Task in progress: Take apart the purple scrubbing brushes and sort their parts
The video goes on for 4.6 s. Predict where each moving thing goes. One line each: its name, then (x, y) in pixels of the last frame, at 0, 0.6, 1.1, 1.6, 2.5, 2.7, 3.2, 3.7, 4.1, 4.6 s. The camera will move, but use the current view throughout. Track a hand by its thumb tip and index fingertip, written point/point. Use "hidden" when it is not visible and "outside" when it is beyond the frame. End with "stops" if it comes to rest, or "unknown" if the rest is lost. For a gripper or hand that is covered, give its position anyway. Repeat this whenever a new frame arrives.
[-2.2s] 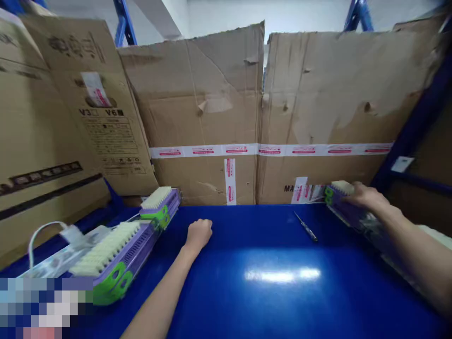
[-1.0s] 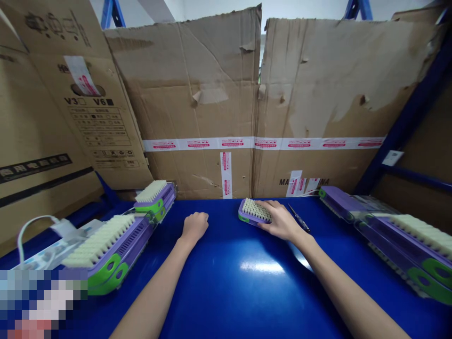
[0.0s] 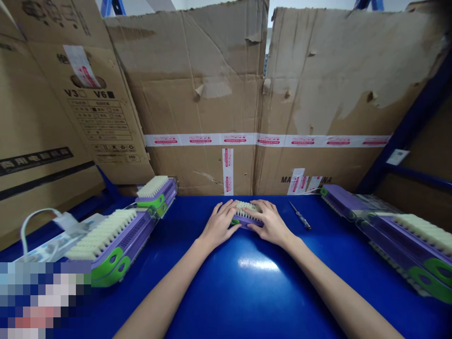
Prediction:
purple scrubbing brush body: (245, 215) (240, 212) (233, 217) (228, 211) (228, 207) (229, 206) (226, 206) stops
small screwdriver: (300, 216) (300, 216) (300, 216) (300, 216) (296, 215) (293, 213) (265, 211) (263, 213) (261, 214) (270, 208)
small green brush insert: hidden hidden (250, 219) (246, 213) (246, 207) (247, 206) (246, 205) stops
green plastic handle clip: (234, 221) hidden hidden (213, 200) (212, 200) (213, 199) (212, 200) stops
left hand: (239, 223)/(240, 211) (237, 225)/(233, 204) (237, 227)/(234, 207) (233, 223)/(232, 202) (241, 217)/(233, 201) (243, 212)/(233, 202) (249, 205)/(247, 195) stops
right hand: (250, 224)/(242, 210) (254, 226)/(250, 200) (254, 231)/(251, 199) (259, 219)/(267, 196) (295, 216)/(296, 214) (294, 214)/(291, 212) (267, 213)/(261, 208) (263, 211)/(256, 212) (261, 216)/(255, 208) (274, 210)/(270, 199)

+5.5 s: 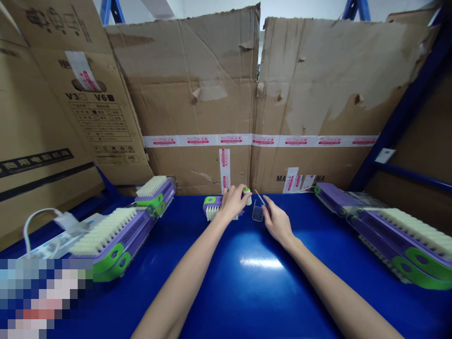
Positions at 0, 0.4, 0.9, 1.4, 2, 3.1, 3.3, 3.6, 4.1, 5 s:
purple scrubbing brush body: (222, 206) (221, 207) (225, 206) (225, 206) (226, 206) (233, 205) (238, 207) (246, 209) stops
small green brush insert: (246, 195) (258, 200) (260, 203) (260, 208) (258, 212) (276, 202) stops
green plastic handle clip: (210, 201) (210, 200) hidden hidden hidden (220, 198) (225, 199) (234, 200) stops
left hand: (250, 193)/(248, 190) (261, 195)/(258, 193) (228, 208)/(222, 199) (229, 208)/(223, 199) (228, 208)/(224, 199) (225, 202)/(218, 192) (227, 199)/(226, 195) (238, 204)/(235, 194) (240, 205)/(235, 196) (244, 207)/(241, 201)
right hand: (263, 206)/(262, 196) (256, 206)/(262, 192) (256, 205)/(263, 196) (254, 206)/(264, 199) (259, 209)/(259, 202) (266, 206)/(266, 196) (261, 206)/(261, 196) (258, 207)/(254, 205) (254, 201)/(255, 207) (259, 204)/(259, 207)

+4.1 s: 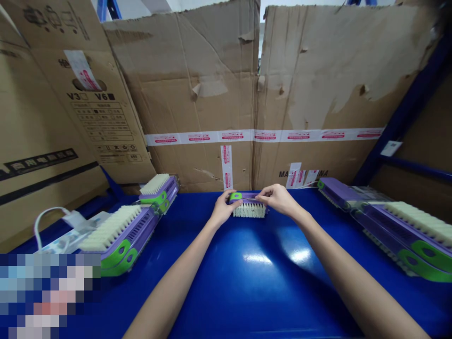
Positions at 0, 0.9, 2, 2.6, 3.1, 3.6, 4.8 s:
small screwdriver: (260, 200) (261, 200) (276, 197) (277, 195) (277, 196) (277, 195) (301, 200)
green plastic handle clip: (236, 197) (237, 199) (232, 204) (220, 202) (221, 201) stops
left hand: (243, 201)/(237, 192) (246, 203)/(243, 197) (235, 208)/(237, 194) (219, 198)/(217, 189) (220, 199)/(217, 191) (220, 202)/(217, 191) (222, 202)/(220, 196)
right hand: (257, 197)/(258, 203) (262, 199)/(262, 203) (264, 199)/(265, 190) (266, 199)/(267, 192) (266, 199)/(267, 192) (266, 199)/(267, 192) (300, 204)/(302, 194)

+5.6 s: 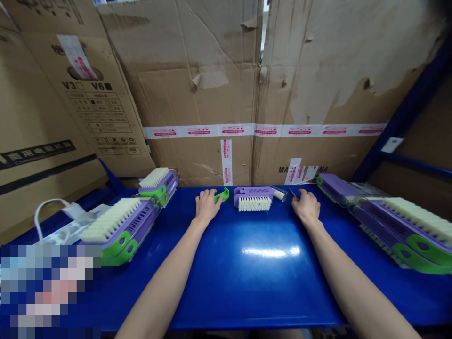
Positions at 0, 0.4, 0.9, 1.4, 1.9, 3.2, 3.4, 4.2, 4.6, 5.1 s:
small green brush insert: (279, 194) (279, 194) (279, 194) hidden hidden (264, 194) (261, 192) (268, 184) (295, 181) (284, 188)
thin metal spring: hidden hidden hidden hidden hidden hidden hidden (246, 180) (235, 195) (234, 199)
left hand: (222, 196)/(216, 192) (225, 193)/(223, 189) (232, 205)/(235, 202) (224, 203)/(229, 199) (223, 193)/(223, 190) (232, 198)/(233, 195) (232, 198)/(233, 192) (233, 183)/(237, 194) (229, 193)/(225, 195) (231, 203)/(226, 201)
right hand: (296, 197)/(299, 190) (295, 186)/(289, 200) (274, 191)/(276, 184) (262, 198)/(266, 182) (263, 197)/(268, 182) (258, 199)/(260, 180) (256, 198)/(259, 180) (266, 191)/(268, 177) (292, 183)/(298, 177) (282, 189)/(286, 183)

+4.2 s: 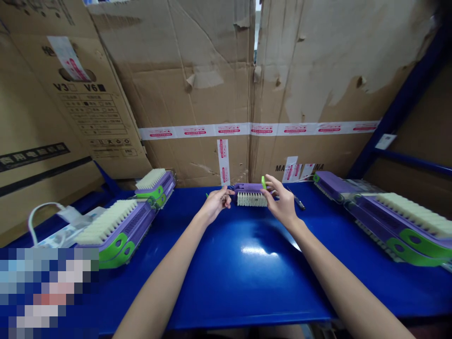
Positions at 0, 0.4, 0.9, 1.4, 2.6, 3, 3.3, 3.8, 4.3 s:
small green brush insert: (264, 183) (292, 180) (281, 186) (280, 190) hidden (275, 189) stops
thin metal spring: (239, 179) (230, 194) (229, 198) (224, 194) stops
left hand: (230, 183)/(234, 194) (226, 193)/(222, 195) (228, 203)/(224, 201) (229, 204)/(225, 203) (219, 200)/(215, 199) stops
right hand: (262, 189)/(264, 175) (288, 181)/(294, 176) (279, 187)/(283, 181) (276, 189)/(275, 191) (254, 194)/(259, 183) (250, 198)/(257, 183) (254, 192)/(263, 182) (256, 190)/(264, 187) (250, 202)/(257, 184)

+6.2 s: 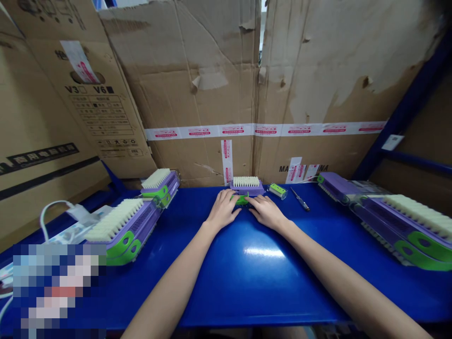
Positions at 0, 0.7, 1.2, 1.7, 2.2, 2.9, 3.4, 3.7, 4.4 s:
small green brush insert: (278, 190) (278, 190) (278, 190) (277, 190) (277, 190) (304, 182) (313, 187) (312, 186) hidden
left hand: (240, 208)/(241, 198) (236, 203)/(237, 197) (237, 205)/(237, 198) (236, 205)/(236, 196) (233, 204)/(234, 194) stops
right hand: (251, 208)/(245, 198) (264, 200)/(259, 188) (269, 195)/(266, 184) (282, 189)/(284, 179) (279, 193)/(278, 189) (304, 185)/(306, 181) (314, 192)/(315, 189) (314, 191)/(315, 189) (299, 182)/(300, 184)

